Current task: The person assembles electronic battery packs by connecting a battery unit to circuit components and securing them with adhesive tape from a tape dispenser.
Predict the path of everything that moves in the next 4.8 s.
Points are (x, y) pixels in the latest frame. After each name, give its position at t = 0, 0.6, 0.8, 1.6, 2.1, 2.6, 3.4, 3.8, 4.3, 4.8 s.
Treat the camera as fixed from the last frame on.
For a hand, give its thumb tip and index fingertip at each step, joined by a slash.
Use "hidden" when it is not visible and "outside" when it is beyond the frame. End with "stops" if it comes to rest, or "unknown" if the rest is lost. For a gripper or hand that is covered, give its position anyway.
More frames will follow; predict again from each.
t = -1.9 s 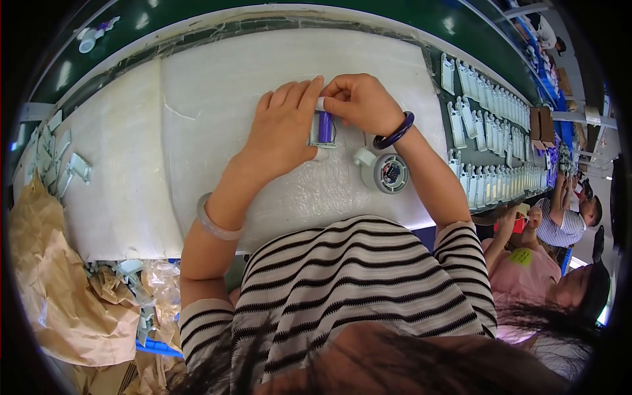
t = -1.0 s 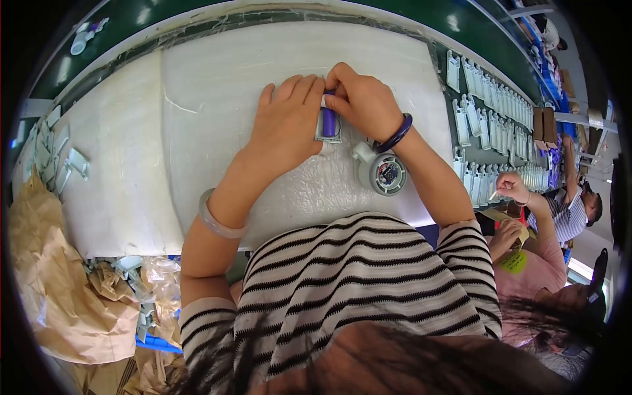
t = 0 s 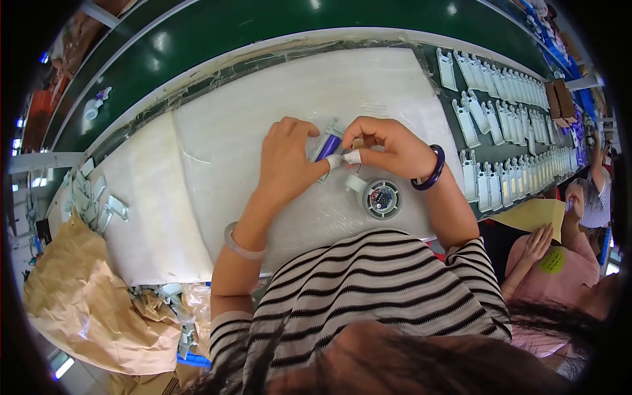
mint handheld fan assembly with purple battery: (329, 147) (316, 139) (315, 139) (318, 153) (317, 155) (310, 144) (317, 141) (321, 146) (322, 148) (314, 143)
left hand: (325, 158)/(313, 136) (328, 144)/(320, 131) (330, 143)/(322, 127) (313, 128)/(329, 127) (315, 127)/(331, 130) (298, 120)/(319, 119) (309, 128)/(316, 106) (317, 134)/(321, 109) (314, 136)/(326, 110) (280, 118)/(308, 101)
right hand: (355, 160)/(346, 148) (357, 157)/(343, 136) (354, 151)/(342, 141) (357, 159)/(348, 156) (358, 131)/(360, 122) (357, 133)/(356, 114) (326, 165)/(324, 131) (326, 164)/(328, 136) (329, 165)/(331, 144) (325, 168)/(329, 146)

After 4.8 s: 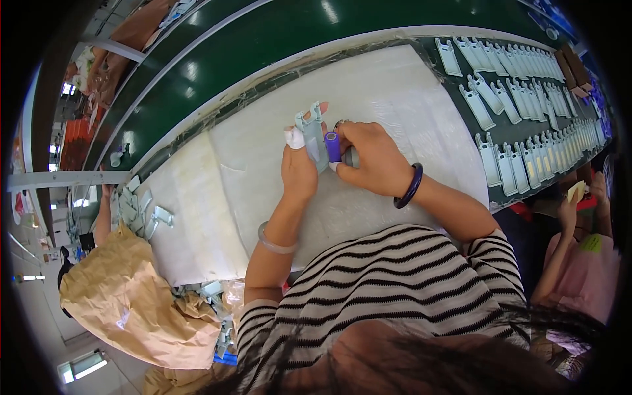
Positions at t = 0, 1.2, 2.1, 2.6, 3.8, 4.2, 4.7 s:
left hand: (292, 125)/(319, 109) (298, 126)/(329, 113) (321, 131)/(325, 114) (326, 130)/(333, 115) (342, 148)/(339, 128) (347, 153)/(343, 133) (349, 155)/(343, 137)
right hand: (341, 165)/(341, 145) (337, 158)/(335, 147) (354, 139)/(344, 125) (369, 138)/(351, 134) (363, 141)/(353, 132) stops

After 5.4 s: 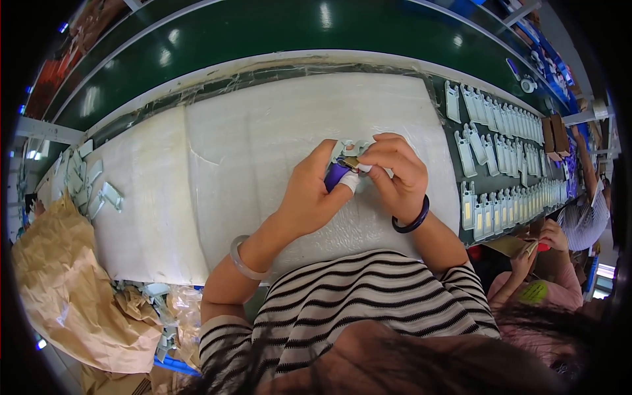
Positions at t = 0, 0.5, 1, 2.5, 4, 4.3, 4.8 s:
mint handheld fan assembly with purple battery: (340, 170) (341, 169) (339, 167) (340, 165) (338, 158) (343, 164) (332, 159)
left hand: (347, 178)/(343, 156) (350, 178)/(347, 155) (351, 171)/(347, 151) (352, 172)/(350, 152) (342, 166)/(333, 121) (347, 172)/(350, 128) (301, 136)/(321, 125)
right hand: (367, 166)/(362, 157) (373, 167)/(369, 158) (374, 167)/(370, 159) (373, 162)/(372, 153) (334, 192)/(342, 166) (332, 196)/(339, 170) (333, 190)/(336, 178)

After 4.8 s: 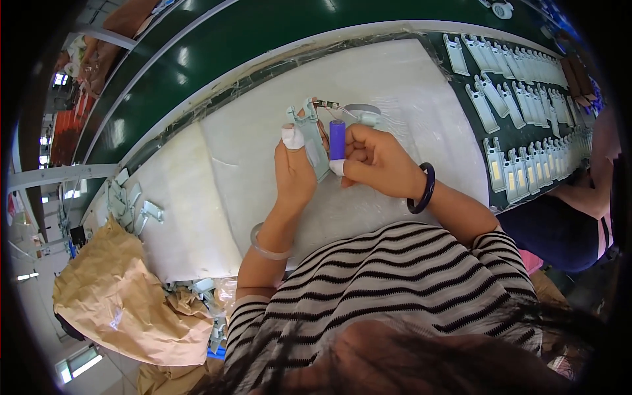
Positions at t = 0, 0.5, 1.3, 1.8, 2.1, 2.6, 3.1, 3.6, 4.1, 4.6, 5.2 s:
mint handheld fan assembly with purple battery: (331, 139) (323, 145) (329, 149) (332, 151) (335, 157) (333, 150) (336, 142) (338, 148) (341, 150) (341, 151) (344, 146)
left hand: (292, 125)/(316, 110) (296, 125)/(324, 131) (303, 121)/(333, 117) (333, 129)/(344, 112) (337, 137)/(347, 118) (324, 127)/(342, 115) (347, 146)/(344, 119) (350, 156)/(345, 123) (353, 160)/(345, 124) (353, 160)/(345, 123) (354, 150)/(350, 122)
right hand: (338, 169)/(341, 157) (334, 164)/(335, 160) (365, 140)/(358, 123) (375, 120)/(365, 110) (375, 119)/(363, 107) (376, 120)/(364, 107) (370, 135)/(359, 125) (368, 140)/(359, 133) stops

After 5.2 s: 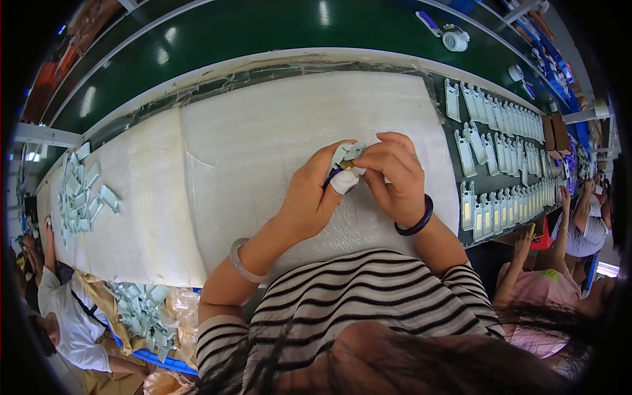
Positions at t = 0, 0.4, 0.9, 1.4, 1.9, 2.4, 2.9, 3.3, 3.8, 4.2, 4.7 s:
mint handheld fan assembly with purple battery: (340, 170) (344, 170) (334, 161) (329, 160) (337, 160) (330, 157) (341, 157) (345, 158) (343, 157) stops
left hand: (350, 176)/(349, 147) (349, 172)/(348, 151) (335, 151)/(339, 141) (341, 149)/(330, 136) (341, 155)/(333, 147) (328, 151)/(325, 145) (325, 157)/(322, 146) (331, 161)/(327, 149) (330, 164)/(327, 148) (331, 161)/(328, 146) (273, 127)/(282, 124)
right hand: (365, 168)/(359, 162) (362, 174)/(357, 166) (359, 180)/(354, 134) (358, 169)/(357, 125) (363, 164)/(370, 120) (358, 156)/(365, 115) (359, 157)/(364, 115) (359, 152)/(386, 103) (360, 153)/(389, 102) (358, 153)/(385, 102) (333, 160)/(354, 104)

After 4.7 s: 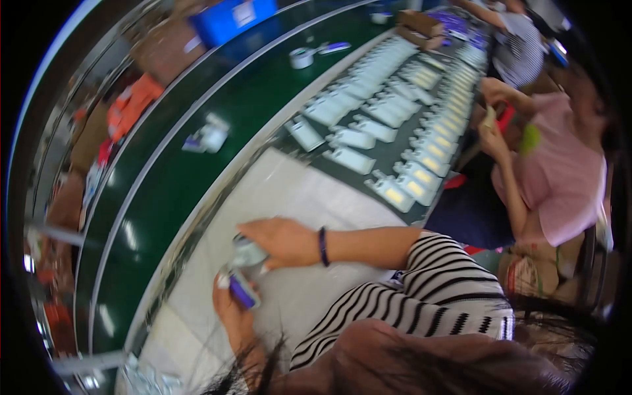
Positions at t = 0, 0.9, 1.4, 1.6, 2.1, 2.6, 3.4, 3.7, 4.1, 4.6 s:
mint handheld fan assembly with purple battery: (243, 276) (141, 229) (130, 285) stops
mint handheld fan assembly with purple battery: (207, 136) (207, 136) (200, 146) (194, 162) (229, 199) (355, 311) (316, 291) (278, 282) (276, 281) (263, 285)
left hand: (221, 274)/(228, 265) (143, 215)/(132, 213) (194, 171)/(191, 153) (199, 175)/(191, 165) (212, 187)/(208, 177) (245, 259)/(235, 230) (227, 273)/(242, 268) (229, 275)/(239, 268) (234, 282)/(241, 270) (253, 286)/(242, 266)
right hand: (270, 264)/(243, 224) (273, 250)/(255, 234) (280, 259)/(263, 241) (278, 258)/(260, 241) (267, 219)/(252, 185) (257, 239)/(243, 232) (259, 270)/(257, 267) (263, 282)/(254, 279) (266, 288)/(253, 285) (271, 280)/(260, 282)

